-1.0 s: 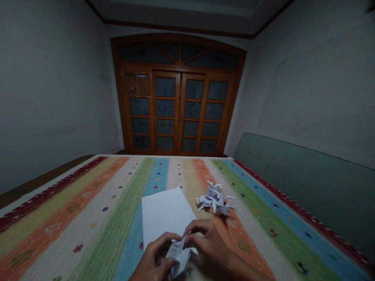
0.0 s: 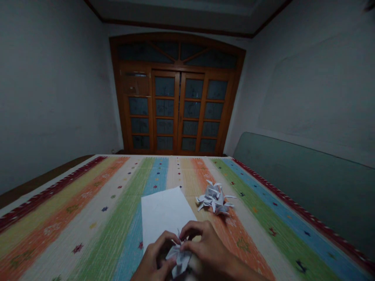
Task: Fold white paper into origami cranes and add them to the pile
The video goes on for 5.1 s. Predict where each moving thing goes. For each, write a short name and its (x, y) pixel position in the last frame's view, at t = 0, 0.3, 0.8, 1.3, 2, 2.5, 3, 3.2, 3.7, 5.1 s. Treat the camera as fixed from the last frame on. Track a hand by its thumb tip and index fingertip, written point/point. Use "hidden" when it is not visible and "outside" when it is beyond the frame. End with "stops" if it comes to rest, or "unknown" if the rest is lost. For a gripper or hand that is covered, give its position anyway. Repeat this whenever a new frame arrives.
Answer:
white origami crane: (180, 256) (178, 252) (178, 252) (179, 254) (178, 254) (180, 256) (178, 256) (178, 261) (181, 267) (177, 257)
left hand: (181, 260)/(181, 250) (179, 254)/(179, 245) (178, 254)/(178, 245) (180, 254)/(179, 249) (180, 256)/(180, 247) (180, 257)/(179, 244) (175, 257)/(178, 245) (176, 256)/(181, 250) (177, 264)/(183, 259) (179, 255)/(176, 246)
right hand: (181, 247)/(179, 243) (183, 252)/(178, 236) (178, 246)/(176, 243) (178, 246)/(179, 234) (176, 243)/(176, 245) (180, 241)/(178, 242) (186, 249)/(183, 244) (187, 247)/(184, 251) (188, 246)/(180, 251) (182, 247)/(180, 247)

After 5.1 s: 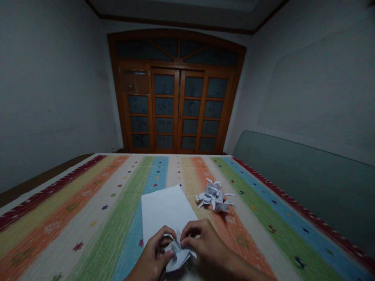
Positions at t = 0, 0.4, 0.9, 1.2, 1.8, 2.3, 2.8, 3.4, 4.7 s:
white origami crane: (178, 254) (178, 252) (178, 252) (179, 251) (177, 234) (179, 230) (214, 189) hidden (235, 197)
left hand: (179, 252)/(176, 243) (179, 249)/(179, 246) (179, 250)/(178, 242) (179, 252)/(179, 242) (174, 240)/(168, 237) (177, 241)/(172, 233) (178, 238)/(175, 245) stops
right hand: (183, 244)/(180, 245) (181, 246)/(181, 241) (182, 246)/(180, 240) (181, 245)/(177, 238) (180, 241)/(180, 217) (178, 241)/(179, 222) (216, 195)/(212, 183) unknown

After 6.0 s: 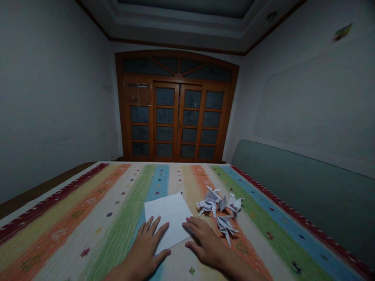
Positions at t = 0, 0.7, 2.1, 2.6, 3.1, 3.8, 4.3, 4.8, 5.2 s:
white paper sheet: (169, 220) (172, 222) (175, 228) (175, 230) (173, 230) (172, 230) (174, 231) (171, 229) (173, 234)
left hand: (167, 250)/(168, 225) (164, 253)/(169, 228) (157, 231)/(162, 217) (169, 251)/(176, 227) (164, 248)/(165, 219) (163, 247)/(161, 217) (159, 250)/(164, 229) (154, 237)/(157, 219) (155, 231)/(159, 223)
right hand: (188, 246)/(183, 226) (193, 248)/(183, 230) (196, 234)/(189, 221) (185, 255)/(177, 227) (183, 249)/(181, 223) (184, 247)/(186, 219) (186, 247)/(182, 225) (185, 255)/(177, 239) (186, 243)/(180, 238)

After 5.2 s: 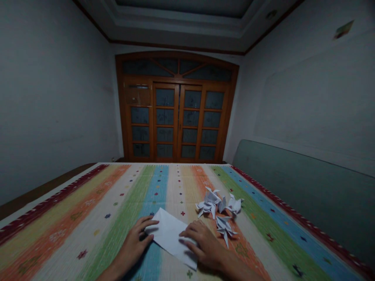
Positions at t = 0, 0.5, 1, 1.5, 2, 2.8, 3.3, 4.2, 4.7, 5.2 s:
white paper sheet: (172, 236) (171, 241) (176, 239) (177, 237) (178, 234) (178, 234) (176, 234) (177, 235) (180, 241) (178, 238)
left hand: (154, 232)/(158, 224) (155, 244)/(164, 235) (155, 238)/(161, 239) (155, 235)/(163, 226) (163, 257)/(173, 232) (162, 248)/(170, 223) (162, 246)/(169, 223) (167, 257)/(178, 246) (174, 278)/(179, 247) (169, 254)/(175, 258)
right hand: (185, 245)/(179, 239) (177, 276)/(175, 244) (182, 264)/(176, 258) (183, 261)/(172, 245) (179, 262)/(170, 251) (180, 266)/(168, 257) (182, 255)/(178, 232) (194, 240)/(184, 225) (199, 233)/(191, 231) (200, 238)/(191, 232)

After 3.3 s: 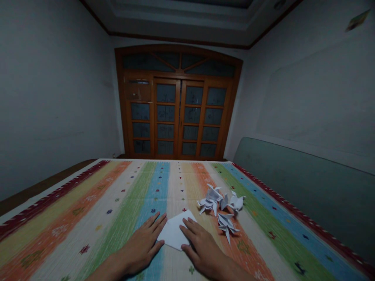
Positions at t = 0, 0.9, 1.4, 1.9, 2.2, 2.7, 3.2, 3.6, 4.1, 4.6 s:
white paper sheet: (177, 230) (178, 231) (181, 237) (179, 234) (178, 229) (171, 239) (170, 245) (164, 253) (173, 255) (174, 250)
left hand: (163, 242)/(170, 219) (168, 252)/(179, 242) (175, 272)/(180, 242) (170, 249)/(176, 253) (164, 239)/(172, 238) (164, 216)/(165, 223) (161, 225)/(162, 229) (155, 229)/(167, 230) (176, 269)/(182, 235) (176, 270)/(185, 241)
right hand: (183, 250)/(179, 228) (194, 235)/(185, 222) (200, 230)/(192, 227) (201, 234)/(192, 229) (196, 226)/(190, 225) (188, 228)/(190, 236) (190, 236)/(186, 232) (187, 257)/(174, 248) (182, 262)/(175, 258) (187, 249)/(188, 257)

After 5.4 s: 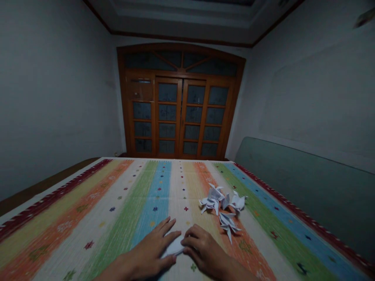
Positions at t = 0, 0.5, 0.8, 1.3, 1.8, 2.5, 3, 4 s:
left hand: (175, 263)/(181, 233) (172, 257)/(182, 242) (169, 260)/(180, 245) (160, 257)/(178, 240) (165, 237)/(176, 226) (160, 250)/(181, 233) outside/(178, 229) (166, 256)/(177, 247)
right hand: (185, 249)/(180, 249) (186, 246)/(183, 251) (187, 247)/(184, 251) (186, 251)/(181, 251) (187, 249)/(184, 227) (192, 254)/(177, 240) (183, 273)/(175, 232) outside/(177, 236)

